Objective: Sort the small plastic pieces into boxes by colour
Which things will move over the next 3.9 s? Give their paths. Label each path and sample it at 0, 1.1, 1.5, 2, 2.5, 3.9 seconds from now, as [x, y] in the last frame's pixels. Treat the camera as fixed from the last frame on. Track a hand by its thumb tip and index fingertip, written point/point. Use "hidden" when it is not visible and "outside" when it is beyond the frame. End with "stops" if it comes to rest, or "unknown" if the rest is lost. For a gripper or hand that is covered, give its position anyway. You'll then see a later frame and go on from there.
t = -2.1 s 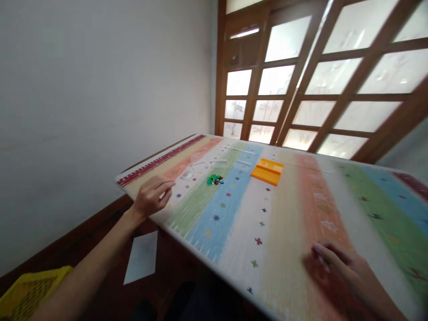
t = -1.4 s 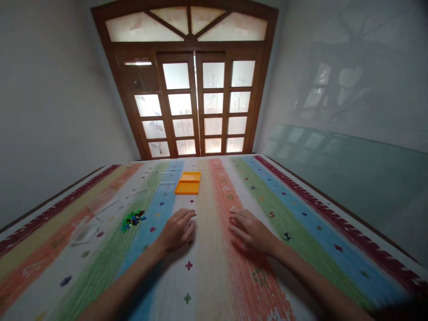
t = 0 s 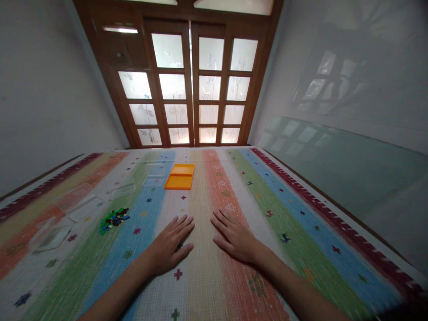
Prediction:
left hand: [191, 246]/[197, 224] [191, 245]/[197, 223] [192, 245]/[197, 223] [192, 245]/[197, 223] [192, 245]/[197, 222] [117, 207]/[120, 205]

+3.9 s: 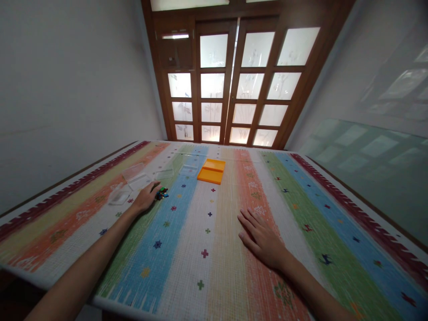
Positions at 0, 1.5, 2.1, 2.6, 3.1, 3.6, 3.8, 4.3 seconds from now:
pile of small coloured plastic pieces: [160, 193] [238, 245] [235, 245] [233, 245] [235, 243] [237, 242] [233, 247] [233, 247]
left hand: [162, 185]/[162, 185] [240, 214]/[248, 229] [217, 251]/[224, 222] [227, 248]/[228, 219] [248, 265]/[258, 247] [244, 249]/[250, 236] [227, 209]/[231, 207] [204, 183]/[209, 183]
right hand: [240, 234]/[236, 217] [255, 221]/[245, 210] [251, 250]/[237, 235] [247, 238]/[238, 224] [260, 215]/[250, 218] [264, 214]/[252, 218] [266, 213]/[254, 218] [266, 211]/[253, 220]

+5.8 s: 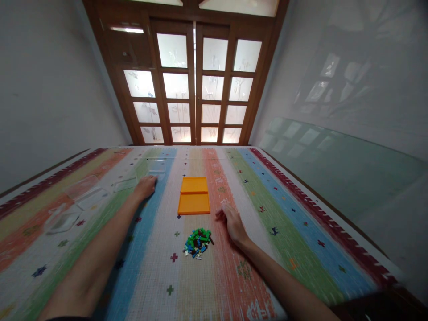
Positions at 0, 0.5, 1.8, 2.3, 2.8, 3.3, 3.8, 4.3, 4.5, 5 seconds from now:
medium clear hinged box: [156, 169] [159, 194] [161, 206] stops
medium clear hinged box: [124, 180] [124, 180] [152, 172] [229, 198] [226, 203] stops
large clear hinged box: [86, 193] [86, 193] [86, 193] [86, 193] [86, 193] [86, 193] [88, 194] [113, 202] [120, 211] [126, 218]
left hand: [152, 184]/[158, 183] [161, 210]/[163, 214] [150, 178]/[156, 176] [228, 215]/[230, 218] [226, 216]/[227, 218] [218, 213]/[218, 214] [111, 196]/[111, 193] [124, 213]/[128, 213] [127, 227]/[135, 224] [129, 230]/[131, 228]
right hand: [224, 205]/[218, 218] [222, 206]/[217, 220] [228, 202]/[221, 214] [264, 193]/[253, 199] [260, 194]/[250, 200] [259, 194]/[250, 200] [256, 197]/[246, 203] [253, 200]/[244, 206] stops

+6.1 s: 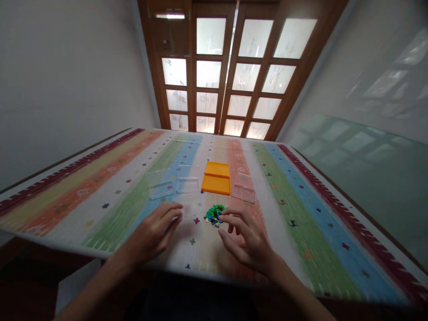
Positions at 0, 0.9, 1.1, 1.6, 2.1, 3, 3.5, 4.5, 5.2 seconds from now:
small clear plastic box: [177, 214] [268, 204] stops
tiny white plastic piece: hidden hidden hidden hidden hidden hidden hidden [207, 218] [167, 185]
left hand: [176, 218]/[183, 219] [226, 234]/[241, 223] [205, 235]/[216, 226] [189, 233]/[194, 223] [198, 202]/[204, 201] [207, 222]/[208, 224] [208, 220]/[202, 220] [206, 218]/[203, 221] [169, 186]/[166, 189]
right hand: [225, 230]/[218, 221] [267, 214]/[269, 218] [266, 212]/[266, 217] [269, 214]/[266, 215] [250, 215]/[248, 218] [231, 214]/[231, 219] [232, 214]/[233, 219] [233, 214]/[234, 222] [233, 215]/[235, 223]

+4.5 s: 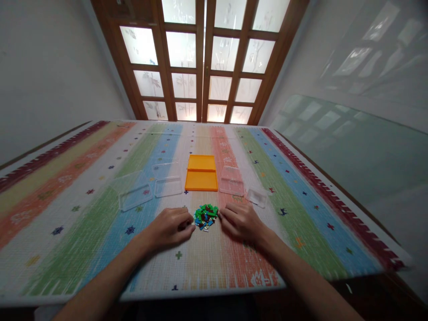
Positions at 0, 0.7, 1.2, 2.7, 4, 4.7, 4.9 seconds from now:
tiny white plastic piece: [193, 224] [141, 191] hidden hidden [142, 194] stops
tiny green plastic piece: hidden hidden hidden hidden [193, 214] [202, 178] [202, 181]
left hand: [192, 224]/[189, 228] [144, 192]/[141, 195] [140, 187]/[141, 189] [172, 185]/[174, 187] [186, 220]/[189, 224] [198, 180]/[202, 181] [198, 180]/[201, 182]

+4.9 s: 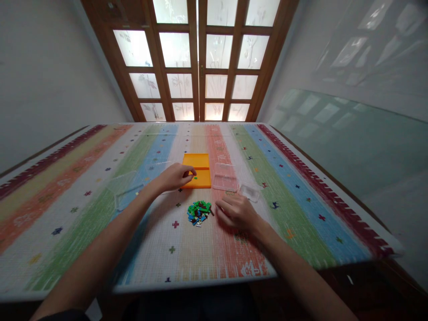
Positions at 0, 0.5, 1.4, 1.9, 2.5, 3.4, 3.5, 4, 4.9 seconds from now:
tiny blue plastic piece: hidden hidden [189, 215] [201, 190] [225, 179] [224, 182] stops
left hand: [191, 178]/[194, 179] [183, 216]/[186, 220] [186, 220]/[191, 222] [198, 191]/[200, 191] [222, 181]/[223, 182] [187, 217]/[190, 221] [188, 218]/[189, 222] [192, 219]/[193, 222] [191, 214]/[196, 212]
right hand: [217, 206]/[221, 213] [214, 208]/[216, 213] [209, 210]/[206, 214] [211, 210]/[212, 216] [210, 213]/[213, 219] [209, 217]/[204, 219] [210, 216]/[205, 218] [210, 215]/[208, 218] [204, 209]/[202, 214]

